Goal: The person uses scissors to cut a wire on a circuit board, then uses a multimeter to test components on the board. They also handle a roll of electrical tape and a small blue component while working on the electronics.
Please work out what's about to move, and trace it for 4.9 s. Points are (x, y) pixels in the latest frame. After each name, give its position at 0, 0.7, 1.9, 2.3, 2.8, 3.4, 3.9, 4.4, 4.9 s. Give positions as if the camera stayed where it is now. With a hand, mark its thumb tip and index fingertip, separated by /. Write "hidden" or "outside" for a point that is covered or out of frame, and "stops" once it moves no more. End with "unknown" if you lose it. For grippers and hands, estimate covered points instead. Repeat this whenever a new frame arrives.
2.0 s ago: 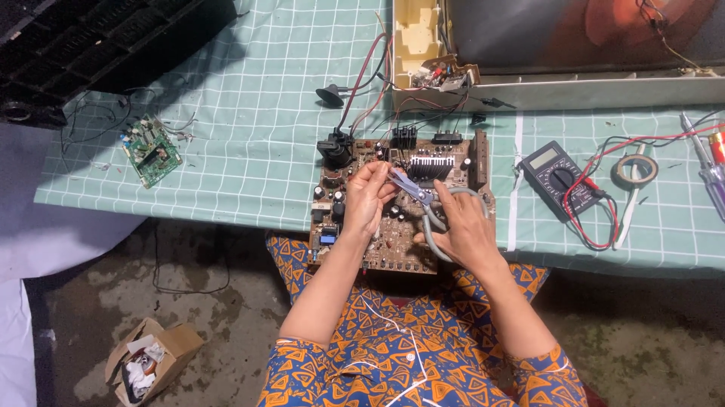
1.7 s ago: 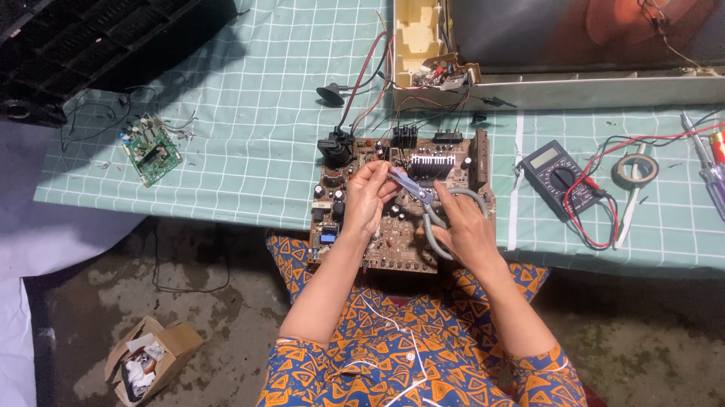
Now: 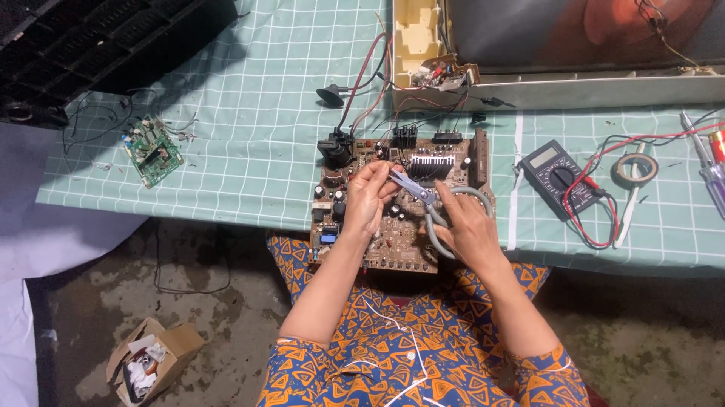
right hand: (431, 224)/(437, 181) (419, 234)/(435, 181) (429, 224)/(436, 179) (433, 222)/(438, 183) (434, 220)/(437, 187) (418, 236)/(437, 181) (429, 226)/(435, 183) stops

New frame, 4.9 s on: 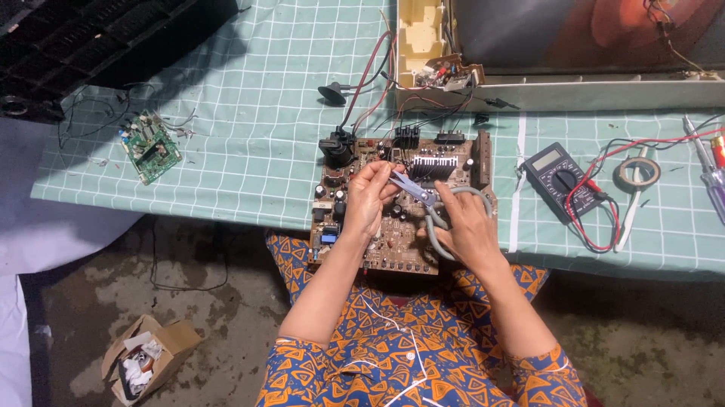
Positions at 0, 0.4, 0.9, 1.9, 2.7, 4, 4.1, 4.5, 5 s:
grey-handled scissors: (433, 201) (433, 202) (433, 202) (433, 204) (434, 205) (434, 208) (443, 208) (526, 189) (521, 173)
thin black wire: (397, 165) (395, 166) (395, 166) (396, 165) (396, 167) (399, 168) (401, 169) (400, 164) (405, 153)
left hand: (384, 167)/(388, 166) (383, 166)/(388, 165) (384, 167)/(388, 165) (384, 167)/(389, 167) (385, 166)/(390, 166) (389, 167)/(393, 167) (389, 166)/(395, 168) (387, 161)/(393, 163) (403, 166)/(400, 149)
right hand: (426, 225)/(436, 180) (429, 223)/(437, 184) (432, 220)/(437, 184) (431, 224)/(436, 190) (429, 226)/(433, 192) (426, 227)/(433, 195) (428, 223)/(436, 193) (506, 197)/(539, 170) (511, 192)/(533, 167)

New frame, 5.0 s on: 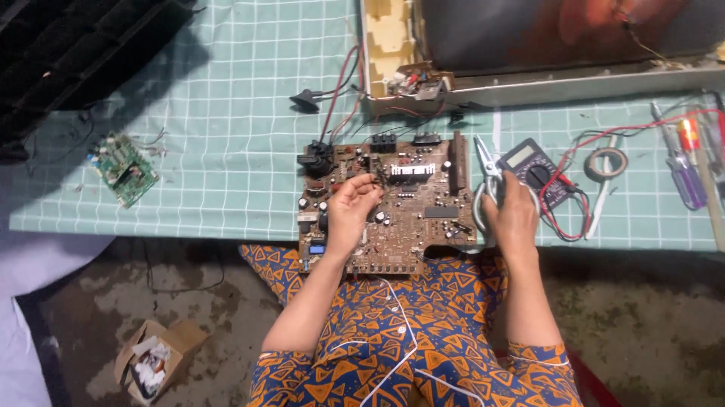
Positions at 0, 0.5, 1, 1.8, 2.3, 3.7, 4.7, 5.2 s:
small CRT socket circuit board with wires: (418, 84) (418, 84) (418, 84) (418, 84) (418, 84) (398, 150) (403, 112) (305, 113)
thin black wire: (378, 177) (379, 179) (381, 189) (388, 186) (391, 186) (405, 182) (417, 172) (395, 148)
left hand: (377, 191)/(373, 173) (380, 195)/(378, 177) (378, 196)/(376, 178) (350, 176)/(344, 155) (398, 200)/(399, 199) (370, 167)/(372, 156) (381, 116)/(380, 110) (309, 123)/(304, 117)
right hand: (486, 198)/(506, 172) (488, 199)/(506, 178) (388, 203)/(390, 195) (405, 196)/(401, 199) (403, 187)/(398, 188) (443, 178)/(431, 185) (430, 205)/(426, 204) (450, 185)/(444, 185)

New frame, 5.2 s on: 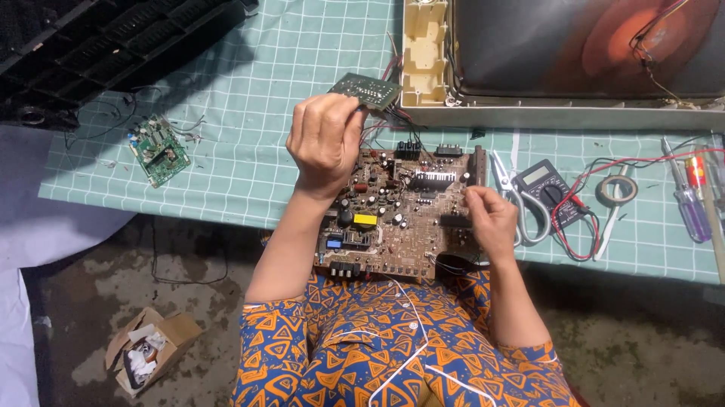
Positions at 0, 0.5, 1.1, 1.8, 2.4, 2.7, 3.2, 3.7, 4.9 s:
small CRT socket circuit board with wires: (365, 92) (444, 47) (437, 61) (429, 73) stops
thin black wire: (425, 147) (434, 119) (417, 134) (402, 147) (433, 134) (430, 138) (430, 139) (411, 163) hidden
thin orange and yellow wires: (383, 116) (383, 116) (383, 116) (383, 116) (383, 116) (388, 110) (392, 103) (372, 162) (387, 175)
left hand: (362, 105)/(359, 98) (430, 53)/(430, 51) (418, 54)/(424, 48) (396, 162)/(392, 157) (362, 130)/(347, 112) (396, 128)/(397, 115) (405, 119)/(398, 131) (396, 190)/(405, 180) (370, 198)/(377, 186)
right hand: (468, 193)/(462, 192) (479, 180)/(475, 174) (467, 201)/(465, 194) (408, 163)/(418, 156) (443, 151)/(444, 156) (441, 155)/(443, 160) (439, 158)/(441, 160) (419, 204)/(421, 181) (391, 210)/(388, 210)

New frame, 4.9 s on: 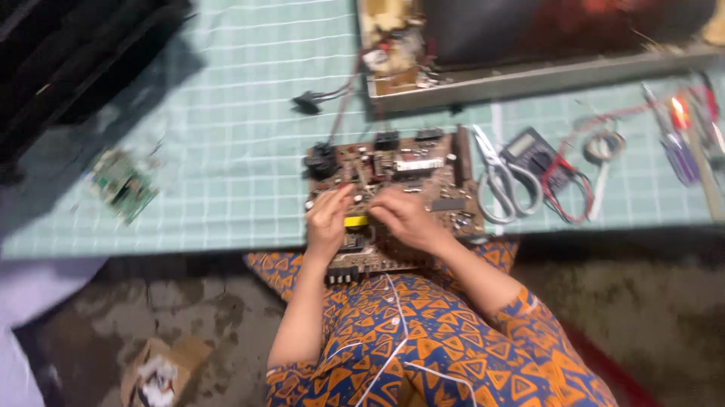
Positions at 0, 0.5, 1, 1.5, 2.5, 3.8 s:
left hand: (348, 199)/(352, 184) (353, 200)/(358, 197) (358, 210)/(360, 205) (366, 200)/(369, 197) (321, 224)/(319, 211) (352, 209)/(352, 196)
right hand: (372, 207)/(369, 207) (374, 201)/(369, 198) (397, 211)/(389, 212) (394, 209)/(390, 208) (433, 197)/(428, 191) (583, 203)/(595, 197)

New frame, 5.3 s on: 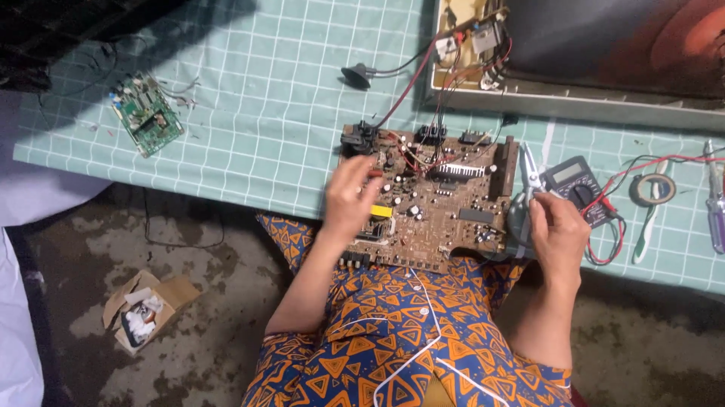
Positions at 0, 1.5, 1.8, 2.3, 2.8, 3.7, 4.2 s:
left hand: (379, 176)/(373, 158) (360, 184)/(356, 174) (359, 182)/(356, 173) (358, 189)/(354, 180) (356, 191)/(352, 181) (352, 186)/(348, 177) (345, 192)/(339, 184)
right hand: (535, 204)/(538, 198) (690, 228)/(699, 226) outside (634, 151)/(658, 186) (666, 152)/(661, 166) outside outside

